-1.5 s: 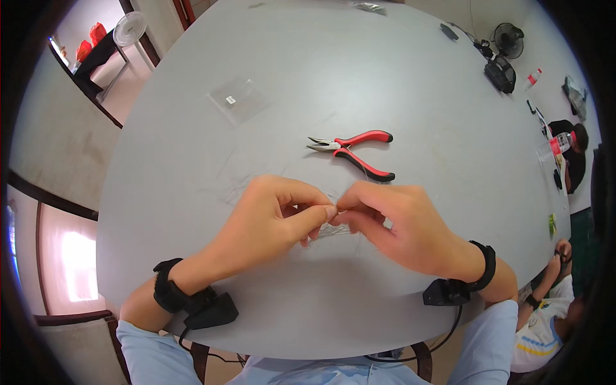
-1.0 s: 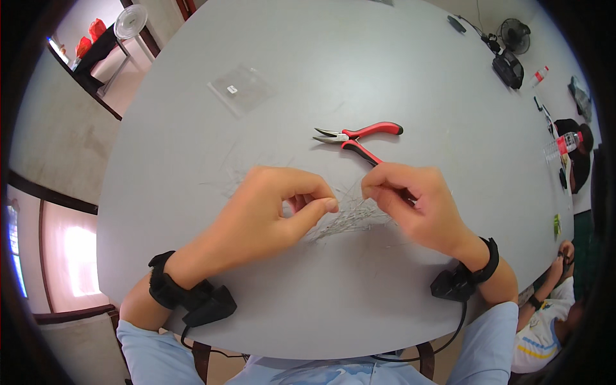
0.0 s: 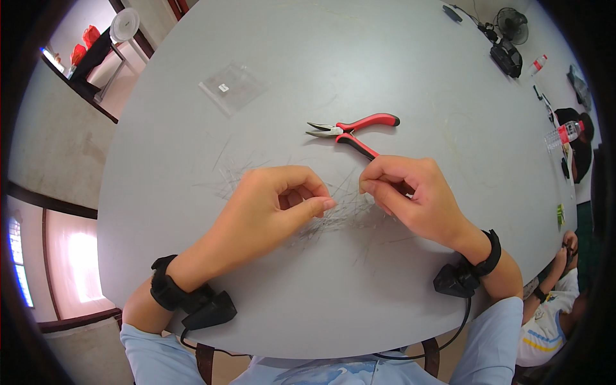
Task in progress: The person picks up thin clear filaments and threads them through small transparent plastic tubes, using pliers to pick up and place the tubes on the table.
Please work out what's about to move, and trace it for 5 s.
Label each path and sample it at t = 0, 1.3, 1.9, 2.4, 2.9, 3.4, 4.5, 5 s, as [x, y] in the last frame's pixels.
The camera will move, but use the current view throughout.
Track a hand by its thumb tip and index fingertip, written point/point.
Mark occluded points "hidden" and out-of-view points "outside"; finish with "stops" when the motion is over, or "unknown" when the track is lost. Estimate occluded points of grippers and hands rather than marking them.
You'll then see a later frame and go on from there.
thin clear filament: [362, 193] [368, 169] [365, 170] [364, 170] [365, 170] [361, 191] [368, 197] [367, 197]
thin needle-like tube: hidden hidden hidden [345, 210] [348, 201] [352, 183] [360, 192] [359, 191]
left hand: [324, 206]/[319, 208] [339, 213]/[338, 206] [337, 212]/[336, 207] [338, 213]/[337, 208] [339, 204]/[341, 194] [337, 177]/[339, 182] [346, 184]/[349, 198] [345, 182]/[346, 197]
right hand: [375, 186]/[371, 190] [378, 163]/[377, 172] [377, 165]/[375, 175] [375, 167]/[379, 175] [377, 165]/[376, 175] [380, 194]/[377, 197] [386, 196]/[381, 202] [388, 201]/[383, 205]

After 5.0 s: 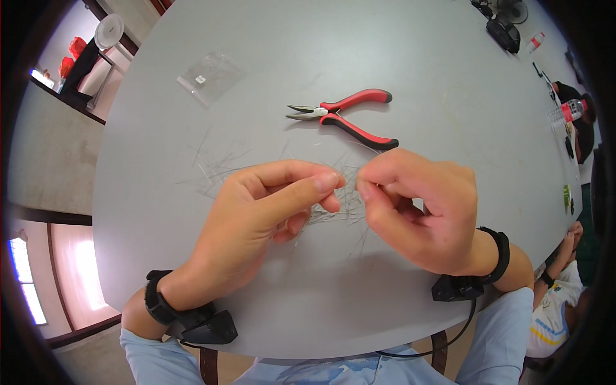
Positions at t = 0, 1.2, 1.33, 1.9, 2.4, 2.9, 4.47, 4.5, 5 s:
thin needle-like tube: [345, 179] [346, 192] [344, 191] [341, 187] [340, 182] [341, 182] stops
left hand: [326, 170]/[331, 186] [330, 186]/[333, 201] [328, 183]/[332, 200] [326, 176]/[339, 197] [319, 171]/[325, 187] [321, 172]/[326, 187] stops
right hand: [380, 189]/[373, 193] [368, 183]/[367, 186] [374, 181]/[367, 185] [376, 188]/[367, 190] [373, 189]/[373, 195] [368, 188]/[372, 194] [371, 192]/[376, 199] stops

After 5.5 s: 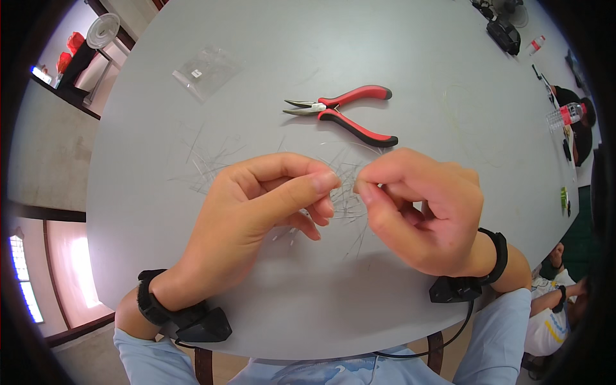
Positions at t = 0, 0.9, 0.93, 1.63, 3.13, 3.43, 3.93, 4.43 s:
thin clear filament: [353, 189] [352, 187] [351, 186] [345, 189] [363, 207] [358, 216] [337, 177] [314, 159]
thin needle-like tube: [342, 181] [338, 179] [338, 179] [341, 191] hidden hidden [329, 173] [314, 149]
left hand: [319, 168]/[324, 184] [317, 170]/[323, 181] [318, 171]/[323, 181] [329, 194]/[330, 193] [338, 217]/[358, 188] [327, 226]/[360, 208] [298, 183]/[312, 176] [290, 157]/[304, 165]
right hand: [372, 189]/[375, 194] [369, 191]/[373, 196] [369, 191]/[372, 195] [360, 185]/[357, 186] [362, 189]/[355, 206] [355, 208]/[345, 222] [352, 148]/[347, 155] [352, 119]/[362, 107]

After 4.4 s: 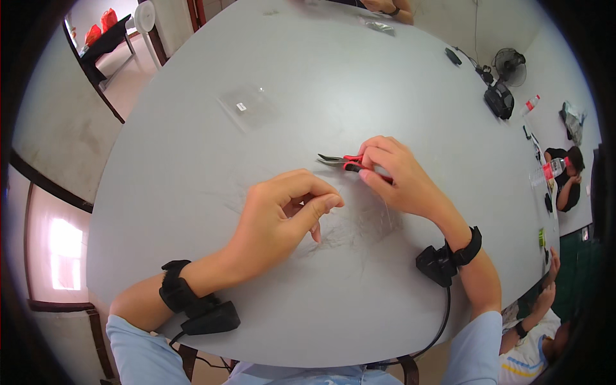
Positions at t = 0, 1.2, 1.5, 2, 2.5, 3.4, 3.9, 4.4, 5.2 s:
red and black bent-nose pliers: [354, 164] [379, 176] [381, 163] [301, 152] [355, 153] stops
thin clear filament: [344, 204] [342, 198] [340, 204] [369, 243] [341, 207] [312, 163] [341, 145] [346, 189] hidden
thin needle-like tube: [345, 197] [344, 166] [344, 163] [258, 150] hidden hidden hidden hidden hidden
left hand: [328, 200]/[335, 207] [327, 194]/[335, 201] [329, 198]/[335, 206] [360, 240]/[365, 245] [331, 199]/[336, 214] [302, 159]/[305, 190] [323, 175]/[321, 124] [327, 198]/[330, 195] [343, 227]/[356, 204]
right hand: [365, 177]/[374, 169] [382, 183]/[394, 190] [385, 167]/[395, 182] [306, 152]/[330, 163] [357, 165]/[363, 157] [377, 155]/[375, 161] [355, 147]/[355, 152] [367, 187]/[361, 191] [386, 60]/[380, 65]

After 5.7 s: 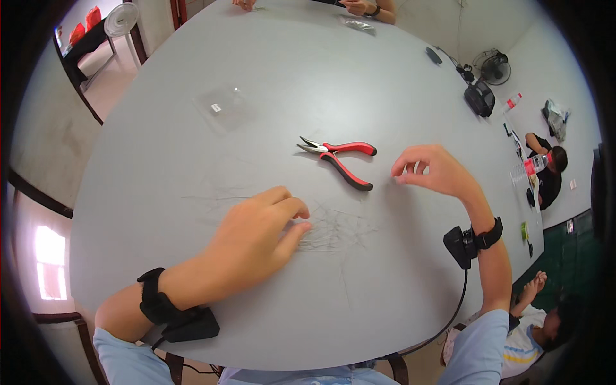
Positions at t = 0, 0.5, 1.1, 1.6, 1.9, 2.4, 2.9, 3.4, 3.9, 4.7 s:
thin clear filament: hidden [396, 228] [411, 203] [337, 221] [346, 183] [327, 194] [326, 211] [319, 218] [306, 207] [333, 202]
left hand: [302, 227]/[301, 219] [306, 230]/[304, 225] [312, 231]/[319, 221] [327, 208]/[348, 237] [286, 162]/[307, 170] [304, 188]/[312, 201] [322, 227]/[329, 232] [310, 186]/[321, 192] [264, 136]/[287, 150] [319, 212]/[323, 213]
right hand: [401, 179]/[398, 172] [404, 231]/[406, 227] [421, 206]/[422, 206] [354, 217]/[351, 222] [372, 196]/[370, 200] [360, 176]/[337, 172] [358, 184]/[336, 202] [331, 239]/[326, 241] [335, 235]/[329, 238] [347, 202]/[333, 193]

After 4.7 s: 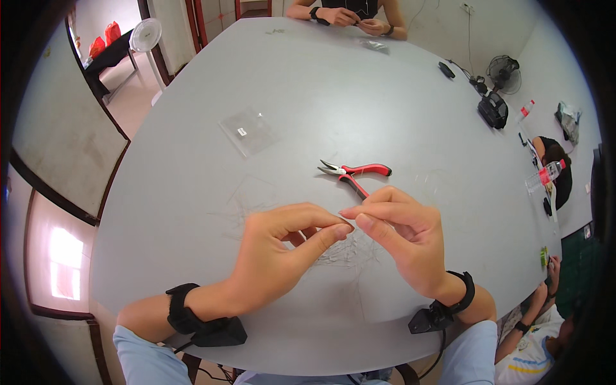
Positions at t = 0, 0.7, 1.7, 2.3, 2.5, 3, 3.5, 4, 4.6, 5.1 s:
thin clear filament: [350, 221] [342, 227] [339, 223] [347, 235] [351, 241] [351, 243] [350, 242] [349, 245] [364, 214] [369, 185]
left hand: [338, 230]/[341, 230] [332, 219]/[342, 211] [322, 202]/[336, 211] [348, 248]/[358, 240] [349, 254]/[359, 246] [348, 255]/[355, 250] [350, 250]/[358, 249] [353, 253]/[358, 252] [335, 220]/[343, 224] [318, 202]/[322, 214]
right hand: [362, 221]/[349, 213] [345, 233]/[336, 231] [349, 236]/[342, 235] [359, 234]/[354, 228] [357, 237]/[352, 233] [358, 240]/[347, 233] [358, 238]/[349, 235] [359, 239]/[350, 240] [399, 194]/[386, 194] [420, 152]/[419, 156]

